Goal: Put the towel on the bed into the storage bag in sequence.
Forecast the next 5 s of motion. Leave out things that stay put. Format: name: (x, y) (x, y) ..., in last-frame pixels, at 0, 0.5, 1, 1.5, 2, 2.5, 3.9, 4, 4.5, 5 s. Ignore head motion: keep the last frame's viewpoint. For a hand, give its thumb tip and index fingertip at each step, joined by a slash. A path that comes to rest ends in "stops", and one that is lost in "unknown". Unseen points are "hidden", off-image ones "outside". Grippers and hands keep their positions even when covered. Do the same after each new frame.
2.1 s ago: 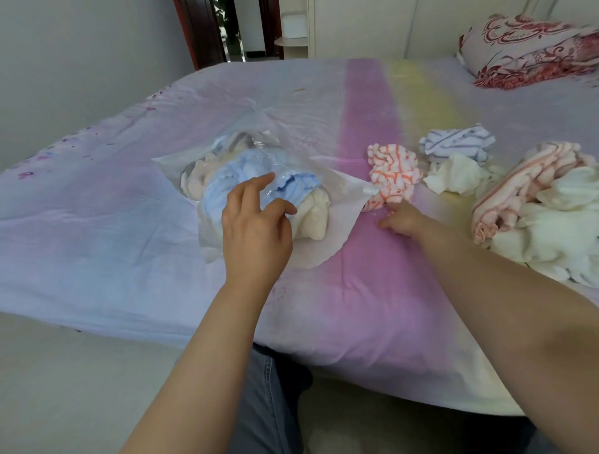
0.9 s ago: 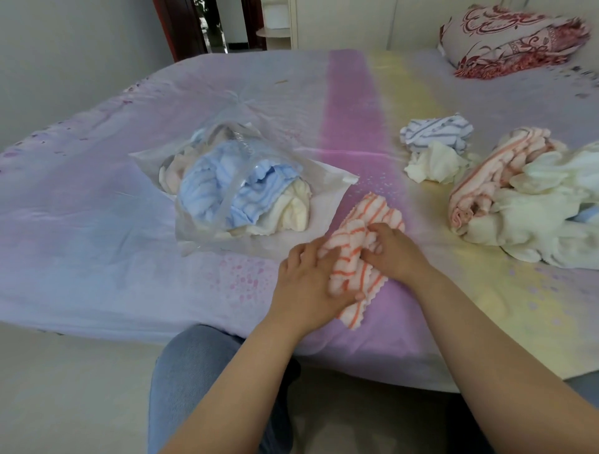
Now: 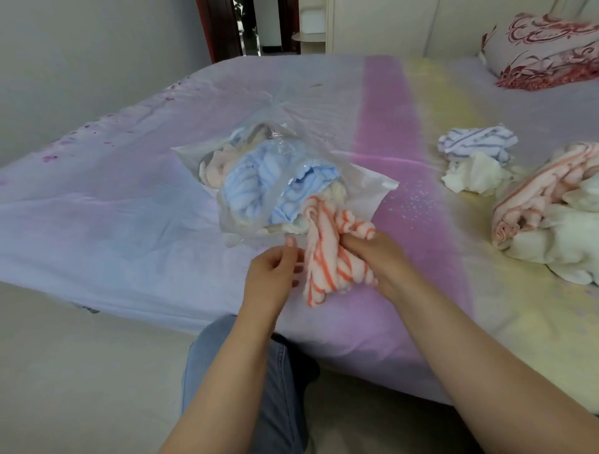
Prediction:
clear plastic storage bag: (285, 183) (274, 187) (263, 193) (274, 197) (287, 200) (287, 200) (280, 199) (275, 199) (265, 207) (265, 206)
white towel with orange stripes: (332, 248) (269, 199) (246, 187) (241, 186) stops
peach towel with rust stripes: (541, 190) (541, 190) (541, 190) (541, 190) (541, 190) (559, 169) (299, 241) (283, 236) (260, 224) (262, 218)
left hand: (297, 237)/(310, 254) (264, 242)/(275, 270) (241, 249)/(244, 287) (286, 257)/(293, 262) (408, 274)/(422, 278) (425, 257)/(430, 249) (286, 259)/(292, 280) (279, 265)/(288, 285) (259, 266)/(275, 287) (272, 261)/(283, 258)
right hand: (337, 235)/(332, 232) (266, 231)/(267, 199) (236, 212)/(247, 193) (299, 234)/(292, 228) (453, 243)/(445, 232) (536, 195)/(531, 178) (288, 227)/(286, 183) (282, 240)/(277, 199) (261, 229)/(263, 226) (282, 236)/(279, 219)

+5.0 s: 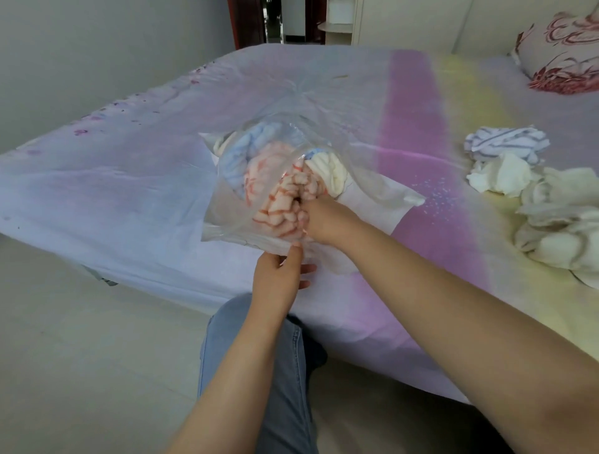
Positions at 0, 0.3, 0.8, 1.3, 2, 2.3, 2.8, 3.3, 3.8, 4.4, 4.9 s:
clear plastic storage bag: (295, 187) (301, 194) (301, 194) (301, 194) (301, 194) (301, 194) (297, 197) (303, 196) stops
peach towel with rust stripes: (285, 201) (299, 209) stops
small cream towel: hidden (573, 193) (573, 193) (591, 194) (424, 282) (374, 231) (338, 201) (343, 195) (362, 208) stops
long cream towel: (562, 234) (562, 234) (562, 234) (562, 234) (562, 234) (562, 234) (562, 234) (562, 234) (562, 234) (474, 273) (430, 321)
left hand: (295, 242)/(306, 241) (358, 276)/(370, 294) (438, 278)/(445, 288) (486, 263)/(456, 196) (444, 294)/(458, 256) (312, 259)/(325, 286) (303, 267)/(316, 293) (315, 260)/(336, 276) (390, 285)/(396, 277) (449, 327)/(428, 248) (442, 308)/(419, 289)
right hand: (304, 220)/(301, 204) (400, 222)/(389, 222) outside outside (417, 275)/(399, 266) (370, 255)/(390, 218) (335, 241)/(342, 211) (332, 226)/(336, 205) (519, 271)/(520, 239) (451, 299)/(456, 259) (457, 286)/(456, 266)

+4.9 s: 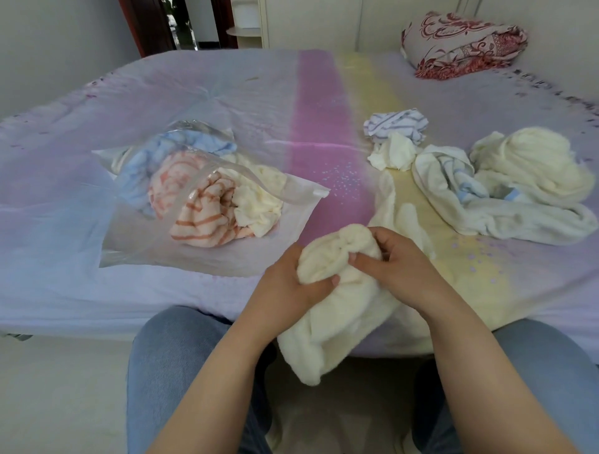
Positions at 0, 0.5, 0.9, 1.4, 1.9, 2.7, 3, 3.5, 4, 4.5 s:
clear plastic storage bag: (204, 200) (204, 200) (204, 200) (199, 195) (194, 207) (192, 190) (204, 203) (212, 181) (229, 174) (214, 169)
long cream towel: (342, 290) (325, 278) (271, 322) (200, 236) (165, 228) (181, 202) (219, 180) stops
white towel with blue bands: (491, 206) (491, 206) (491, 206) (491, 206) (491, 206) (491, 206) (491, 206) (491, 206) (491, 206) (502, 197)
left hand: (338, 275)/(320, 263) (317, 271)/(321, 242) (219, 264)/(237, 277) (181, 264)/(196, 284) (152, 270)/(173, 285) (148, 250)/(166, 269) (196, 246)/(164, 242) (194, 207)/(198, 212) (238, 242)/(242, 224) (327, 232)/(338, 231)
right hand: (347, 253)/(347, 236) (325, 265)/(319, 248) (260, 305)/(256, 254) (185, 217)/(194, 188) (177, 257)/(154, 225) (198, 220)/(170, 215) (244, 250)/(236, 237) (265, 226)/(262, 204) (298, 214)/(292, 192) (446, 205)/(464, 186)

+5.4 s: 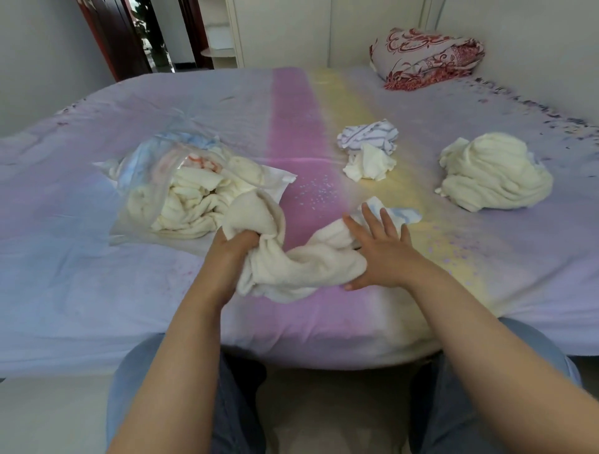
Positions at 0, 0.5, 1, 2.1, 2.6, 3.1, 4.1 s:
clear plastic storage bag: (187, 189) (187, 189) (187, 189) (192, 200) (177, 203) (178, 194) (178, 204)
white towel with blue bands: (299, 257) (292, 229) (208, 243) (170, 223) (160, 219) (158, 192) (182, 217)
left hand: (261, 233)/(266, 231) (284, 232)/(277, 221) (211, 254)/(226, 257) (182, 259)/(192, 290) (157, 264)/(166, 291) (157, 263)/(156, 292) (317, 239)/(312, 229)
right hand: (343, 288)/(346, 213) (293, 246)/(289, 249) (255, 218)/(226, 230) (202, 227)/(188, 201) (184, 249)/(152, 234) (179, 221)/(162, 202) (358, 214)/(353, 200)

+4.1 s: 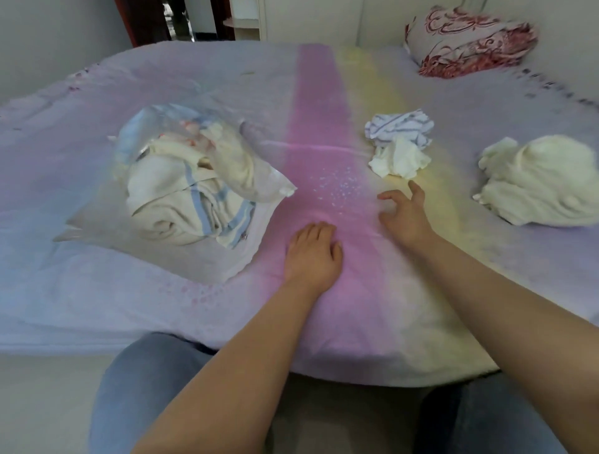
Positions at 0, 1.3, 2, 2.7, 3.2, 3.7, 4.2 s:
small off-white cloth: (399, 158) (279, 271) (171, 228) (186, 170) (176, 169) stops
large pale yellow towel: (545, 182) (545, 182) (545, 182) (545, 182) (545, 182) (562, 183) (452, 303)
left hand: (335, 243)/(330, 230) (287, 316)/(267, 264) (170, 263)/(182, 285) (181, 262)/(190, 285) (304, 273)/(308, 279) (353, 271)/(361, 263) (390, 288)/(385, 231)
right hand: (382, 217)/(378, 200) (270, 289)/(258, 271) (200, 245)/(186, 222) (167, 202)/(168, 167) (345, 233)/(340, 216) (488, 219)/(489, 215) (368, 282)/(351, 251)

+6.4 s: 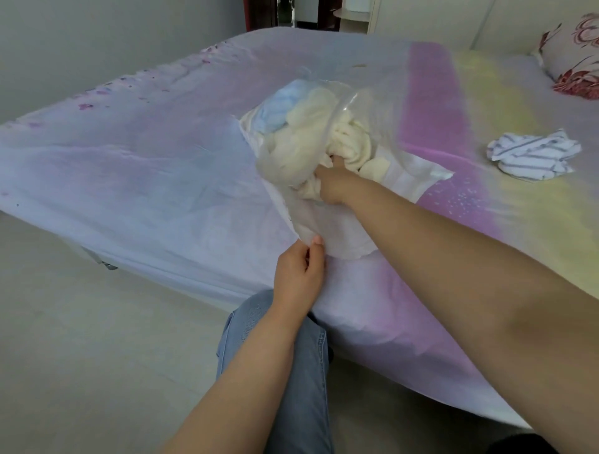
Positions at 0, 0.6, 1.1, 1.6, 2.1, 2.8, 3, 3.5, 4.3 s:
clear plastic storage bag: (328, 164) (326, 164) (326, 164) (326, 164) (326, 164) (326, 164) (326, 151) (329, 165) (351, 165)
large pale yellow towel: (337, 154) (347, 162) (347, 162) (347, 162) (347, 162) hidden hidden hidden hidden
white towel with grey stripes: outside outside outside outside outside (401, 192) (350, 174) (312, 156) (337, 158)
left hand: (318, 236)/(314, 263) (455, 268)/(455, 266) (503, 264)/(506, 249) (491, 261)/(494, 251) (539, 276)/(541, 235) (327, 235)/(324, 257) (319, 230)/(324, 255) (316, 221)/(319, 244) (397, 257)/(400, 256)
right hand: (318, 188)/(316, 160) (516, 257)/(504, 241) outside outside (561, 255)/(546, 238) (368, 211)/(372, 151) (351, 194)/(340, 157) (299, 183)/(296, 164) (412, 229)/(377, 213)

